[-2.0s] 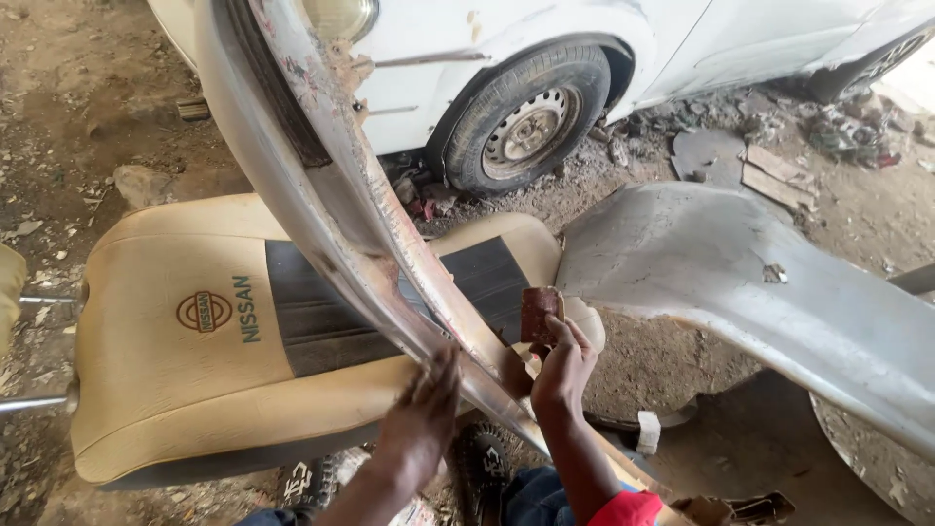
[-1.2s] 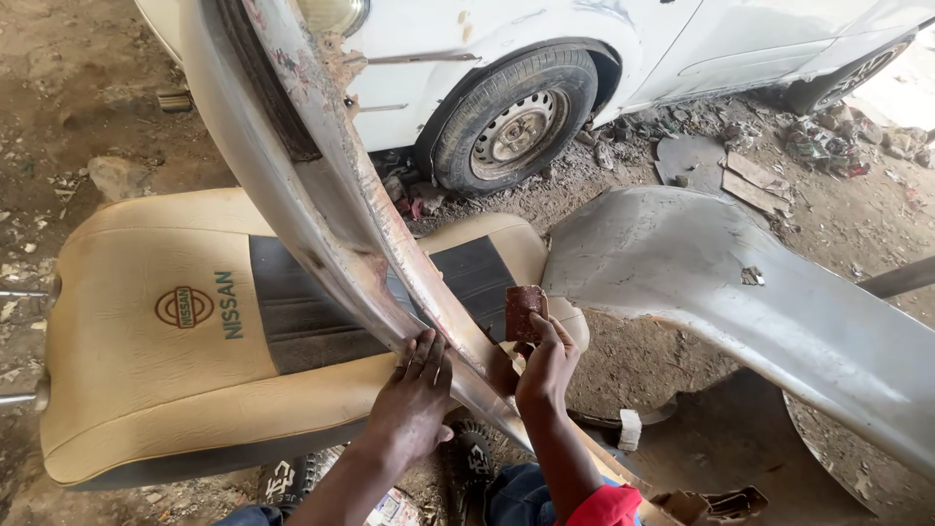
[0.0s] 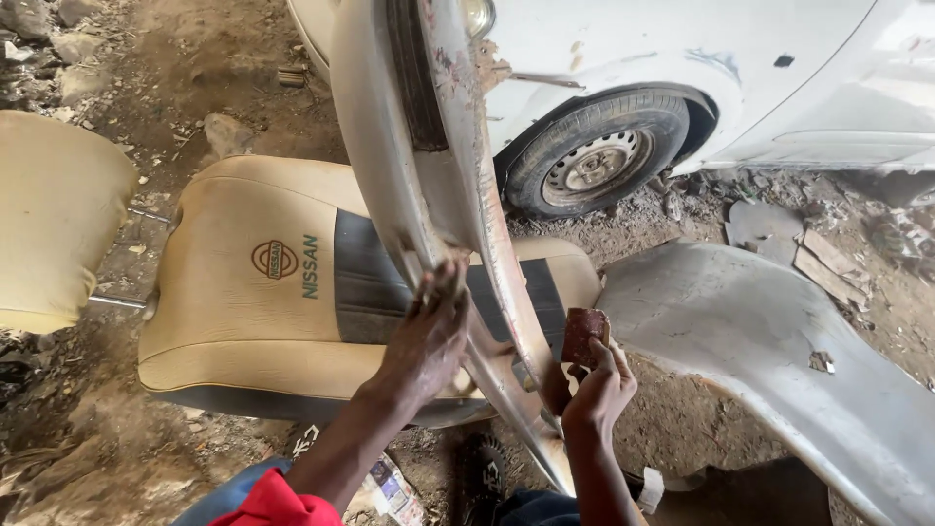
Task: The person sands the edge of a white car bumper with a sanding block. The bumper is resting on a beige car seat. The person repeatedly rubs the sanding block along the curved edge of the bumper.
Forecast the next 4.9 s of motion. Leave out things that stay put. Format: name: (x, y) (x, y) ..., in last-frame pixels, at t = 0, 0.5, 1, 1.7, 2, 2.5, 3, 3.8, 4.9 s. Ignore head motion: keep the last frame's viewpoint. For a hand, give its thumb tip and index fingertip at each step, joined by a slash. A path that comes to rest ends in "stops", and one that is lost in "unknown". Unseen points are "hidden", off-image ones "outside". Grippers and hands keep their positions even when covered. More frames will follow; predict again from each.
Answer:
reddish-brown sanding block: (584, 336) (581, 337) (582, 338) (580, 334) (580, 334) (579, 332) (582, 331) (476, 342) (442, 277)
left hand: (461, 347)/(469, 284) (486, 353)/(475, 268) (490, 342)/(479, 292) (411, 275)/(404, 273) (418, 280)/(409, 279) (435, 286)/(413, 273) (445, 258)/(433, 274) (404, 229)/(426, 257) (404, 229)/(424, 248)
right hand: (592, 348)/(583, 336) (589, 346)/(585, 331) (590, 349)/(586, 334) (590, 343)/(584, 335) (590, 340)/(583, 338) (588, 341)/(580, 340) (590, 340)/(579, 335) (494, 357)/(482, 330) (441, 303)/(440, 274)

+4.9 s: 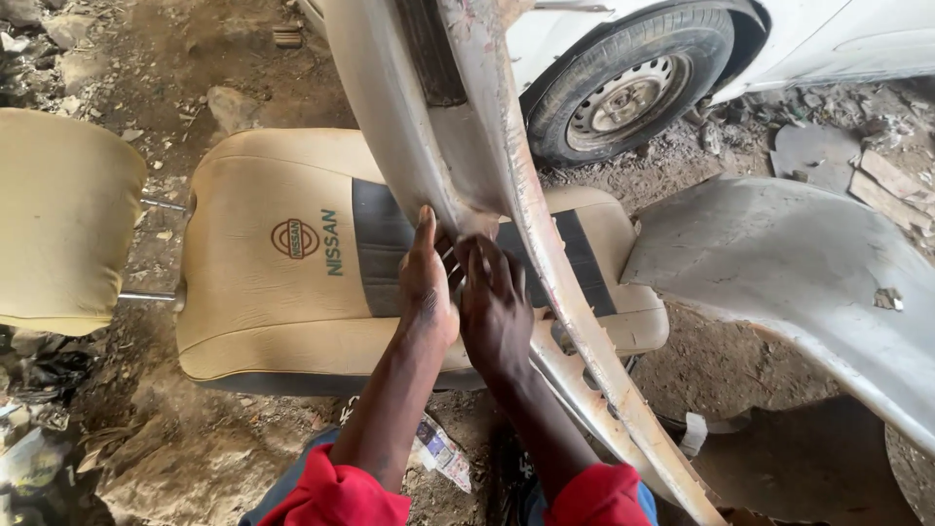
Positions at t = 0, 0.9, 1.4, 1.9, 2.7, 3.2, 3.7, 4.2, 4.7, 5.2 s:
reddish-brown sanding block: (470, 251) (477, 277) (475, 279) (465, 272) (450, 231) (445, 233) (446, 237) (451, 248) (464, 268) (474, 284)
left hand: (426, 205)/(449, 221) (405, 193)/(441, 216) (412, 193)/(444, 216) (415, 203)/(446, 220) (415, 212)/(450, 226) (417, 217)/(449, 236) (420, 205)/(456, 230) stops
right hand: (473, 279)/(469, 249) (486, 297)/(479, 269) (482, 297)/(472, 270) (478, 291)/(465, 263) (461, 260)/(453, 229) (459, 260)/(451, 229) (462, 266)/(452, 234) (471, 274)/(455, 249) (481, 291)/(464, 263) (488, 305)/(475, 277)

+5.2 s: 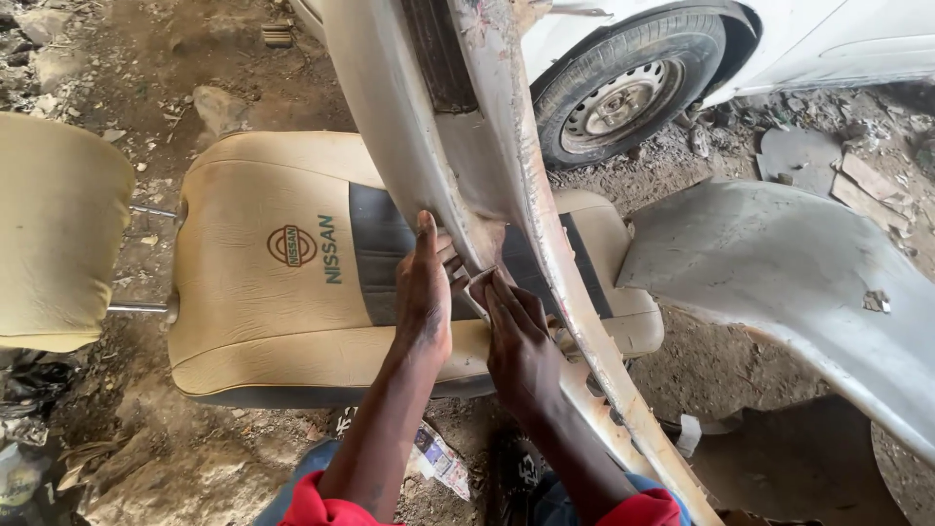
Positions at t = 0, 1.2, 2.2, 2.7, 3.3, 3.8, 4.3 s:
reddish-brown sanding block: (482, 289) (471, 257) (476, 252) (476, 248) (467, 252) (486, 239) (465, 249)
left hand: (431, 207)/(460, 232) (457, 213)/(462, 231) (459, 212)/(466, 230) (462, 213)/(463, 230) stops
right hand: (496, 311)/(483, 283) (485, 285)/(476, 257) (488, 283)/(481, 248) (490, 273)/(480, 246) (473, 277)/(474, 245) (490, 271)/(488, 242) (477, 283)/(474, 248)

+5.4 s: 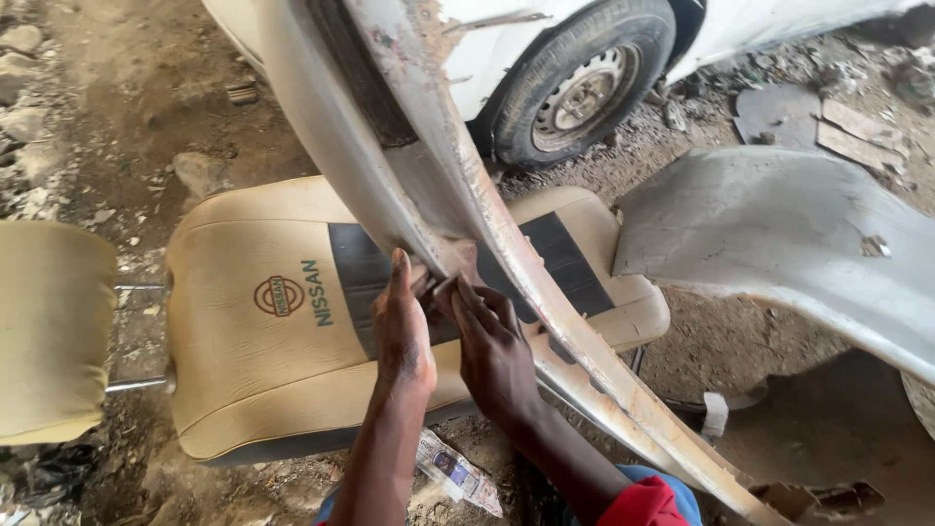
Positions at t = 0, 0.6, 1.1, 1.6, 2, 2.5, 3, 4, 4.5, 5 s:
reddish-brown sanding block: (446, 295) (436, 276) (446, 288) (459, 291) (465, 307) (466, 310) (461, 290) (441, 264) (440, 264) (452, 282)
right hand: (468, 318)/(451, 290) (456, 300)/(440, 273) (464, 310)/(452, 285) (477, 312)/(463, 284) (485, 325)/(468, 299) (483, 328)/(467, 305) (479, 310)/(465, 287) (465, 292)/(449, 264) (459, 294)/(445, 265) (470, 308)/(460, 283)

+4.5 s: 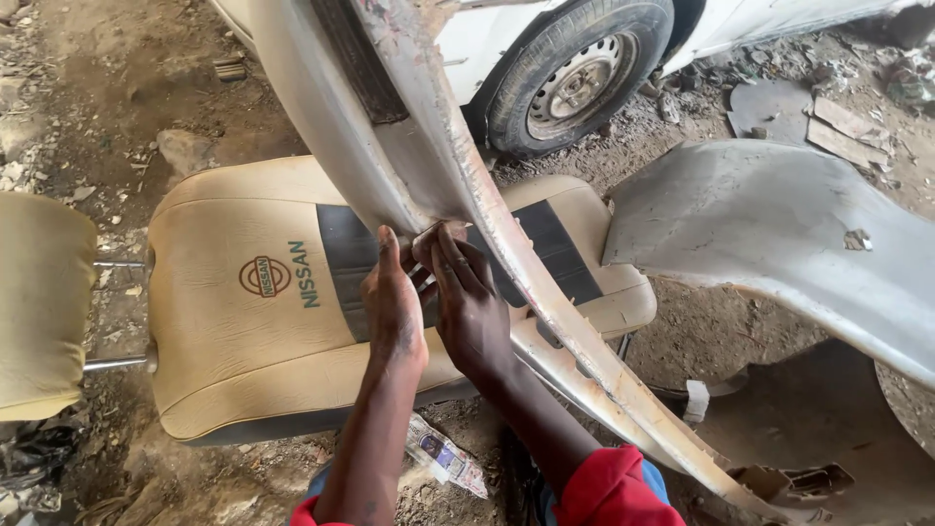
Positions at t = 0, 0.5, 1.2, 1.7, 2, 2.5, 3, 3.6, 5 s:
reddish-brown sanding block: (428, 245) (440, 264) (448, 277) (444, 272) (474, 313) (466, 298) (452, 272) (425, 322) (483, 305)
left hand: (391, 219)/(423, 235) (389, 219)/(421, 237) (389, 223)/(419, 243) (394, 217)/(423, 238) (383, 230)/(420, 242) (393, 222)/(418, 243) (395, 227)/(419, 243) (382, 230)/(415, 241) (409, 227)/(425, 239)
right hand: (446, 276)/(432, 246) (457, 291)/(448, 265) (468, 309)/(456, 276) (464, 303)/(451, 274) (495, 342)/(471, 305) (481, 324)/(463, 295) (475, 298)/(457, 267) (445, 340)/(427, 311) (502, 342)/(481, 301)

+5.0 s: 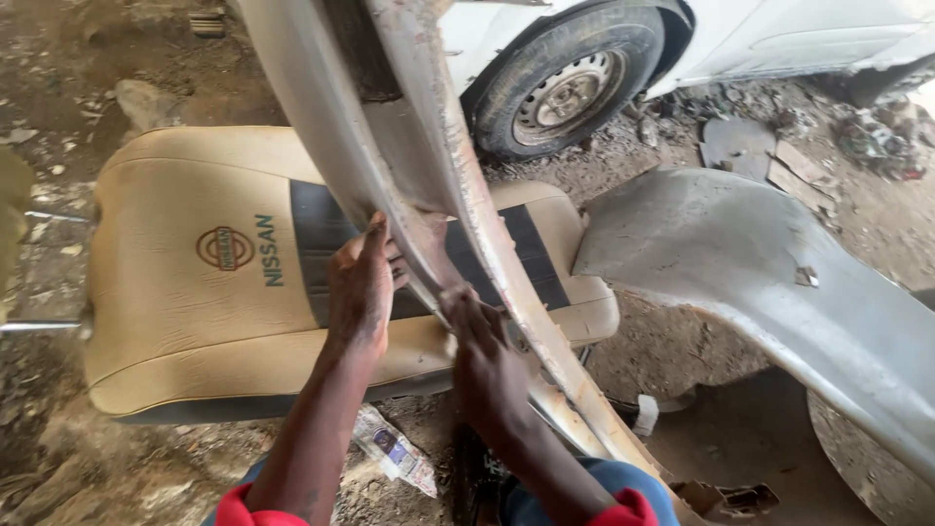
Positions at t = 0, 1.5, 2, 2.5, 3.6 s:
reddish-brown sanding block: (454, 301) (445, 295) (440, 294) (435, 279) (437, 274)
left hand: (387, 213)/(401, 227) (404, 225)/(395, 243) (403, 230)/(395, 247) (409, 231)/(401, 248) (398, 227)/(411, 256)
right hand: (471, 340)/(453, 296) (466, 341)/(448, 300) (465, 337)/(449, 299) (451, 309)/(441, 283) (456, 309)/(446, 269)

